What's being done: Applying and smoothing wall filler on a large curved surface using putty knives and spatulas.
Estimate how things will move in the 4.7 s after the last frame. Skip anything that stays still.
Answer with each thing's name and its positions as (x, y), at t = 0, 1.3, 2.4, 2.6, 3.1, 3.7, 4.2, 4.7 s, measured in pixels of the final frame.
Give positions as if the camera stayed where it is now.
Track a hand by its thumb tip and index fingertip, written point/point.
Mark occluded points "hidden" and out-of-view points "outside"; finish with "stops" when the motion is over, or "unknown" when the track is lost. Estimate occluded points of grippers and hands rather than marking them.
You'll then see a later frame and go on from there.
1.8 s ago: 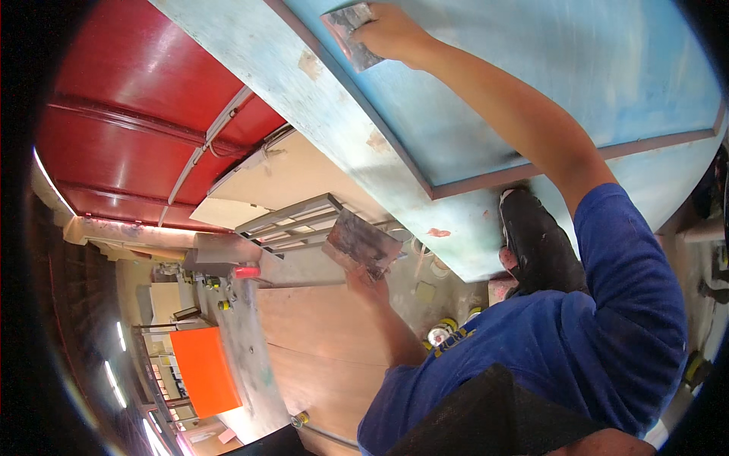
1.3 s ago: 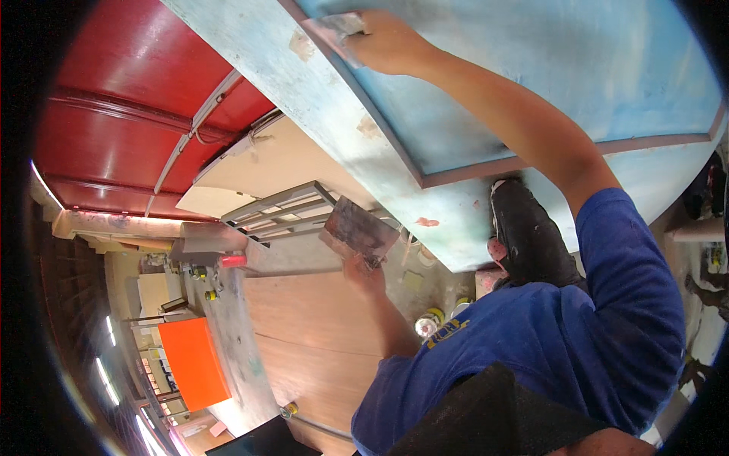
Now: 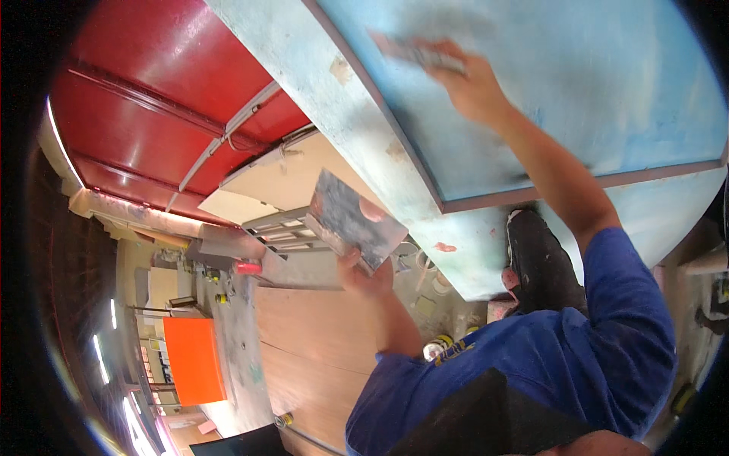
small metal putty scraper: (417, 54) (446, 142) (433, 201) (453, 205) (395, 106) (376, 89) (400, 114) (396, 110)
wide putty-stained metal spatula: (355, 221) (386, 210) (377, 216) (333, 231) (338, 273) (351, 273) (353, 281) (362, 268)
left hand: (352, 255)/(342, 222) (385, 236)/(372, 212) (379, 249)/(368, 223) (342, 267)/(326, 250) (343, 300)/(321, 278) (353, 300)/(337, 280) (353, 305)/(342, 287) (362, 292)/(354, 273)
right hand: (430, 73)/(409, 48) (454, 160)/(446, 141) (460, 209)/(443, 208) (457, 202)/(442, 195) (401, 115)/(397, 98) (383, 113)/(379, 89) (403, 108)/(399, 108) (402, 108)/(405, 108)

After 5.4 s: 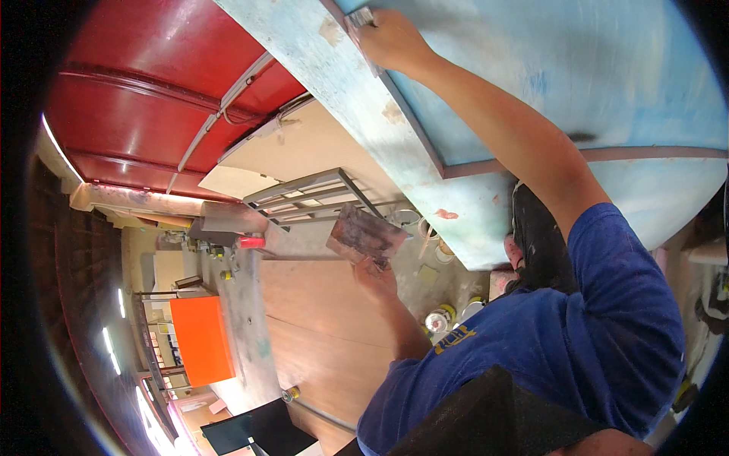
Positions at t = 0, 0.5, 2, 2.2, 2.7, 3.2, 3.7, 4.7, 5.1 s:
small metal putty scraper: (361, 32) (337, 3) hidden hidden (380, 81) (434, 124) (403, 47) (403, 68) (404, 74)
wide putty-stained metal spatula: (367, 237) (365, 237) (343, 201) (350, 219) (380, 205) (385, 189) (375, 196) (372, 221) (373, 223)
left hand: (367, 259)/(358, 243) (365, 260)/(356, 246) (342, 235)/(330, 195) (348, 249)/(341, 216) (374, 235)/(373, 205) (382, 216)/(377, 191) (371, 225)/(364, 198) (370, 247)/(366, 223) (370, 248)/(366, 224)
right hand: (360, 29)/(367, 34) (337, 28)/(340, 22) outside outside (402, 91)/(376, 74) (450, 143)/(430, 125) (416, 58)/(414, 50) (412, 79)/(404, 62) (415, 88)/(408, 76)

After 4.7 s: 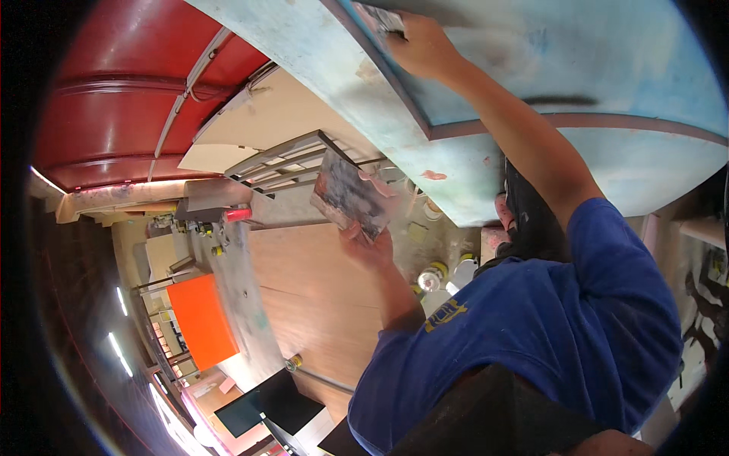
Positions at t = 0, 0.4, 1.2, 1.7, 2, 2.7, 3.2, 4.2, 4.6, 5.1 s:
small metal putty scraper: (380, 23) (381, 30) (407, 58) (424, 110) (418, 182) (451, 145) (410, 73) (434, 170) (461, 157) (442, 118)
wide putty-stained metal spatula: (353, 195) (355, 197) (366, 183) (369, 184) (376, 187) (321, 212) (346, 233) (377, 186) (376, 174) (342, 204)
left hand: (353, 225)/(347, 197) (352, 226)/(347, 198) (359, 212)/(356, 183) (366, 210)/(360, 183) (382, 214)/(363, 187) (335, 243)/(316, 226) (345, 256)/(333, 234) (369, 215)/(362, 188) (379, 209)/(360, 188) (346, 230)/(326, 209)
right hand: (391, 36)/(381, 17) (395, 45)/(386, 32) (420, 69)/(413, 57) (438, 136)/(421, 116) (451, 193)/(416, 182) (455, 157)/(446, 145) (414, 86)/(409, 69) (437, 176)/(412, 156) (481, 164)/(456, 151) (450, 132)/(439, 117)

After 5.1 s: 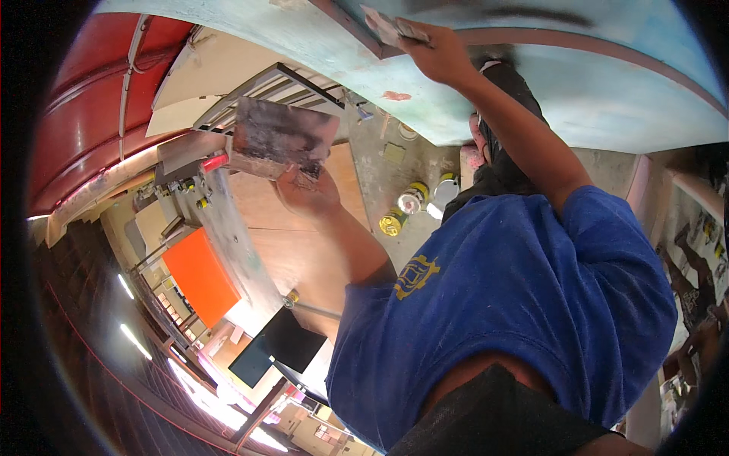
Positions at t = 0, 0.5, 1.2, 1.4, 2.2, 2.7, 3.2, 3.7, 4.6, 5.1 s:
small metal putty scraper: (393, 30) (367, 60) (369, 9) (351, 14) (386, 64) (427, 74) (410, 108) (375, 29) (373, 40) (339, 38)
wide putty-stained metal spatula: (285, 140) (311, 149) (313, 160) (319, 154) (335, 129) (322, 112) (301, 124) (304, 150) (323, 144) (325, 144)
left hand: (290, 169)/(270, 148) (310, 175)/(297, 155) (316, 187)/(303, 169) (320, 181)/(309, 162) (336, 154)/(327, 128) (335, 145)/(306, 122) (321, 157)/(298, 137) (308, 179)/(285, 157) (326, 173)/(307, 150) (332, 169)/(313, 148)
right hand: (404, 44)/(389, 29) (382, 58)/(367, 46) (365, 11)/outside (363, 25)/(355, 10) (400, 80)/(381, 59) (458, 85)/(427, 74) (429, 114)/(406, 110) (384, 45)/(377, 28) (388, 41)/(380, 28) (361, 45)/(351, 29)

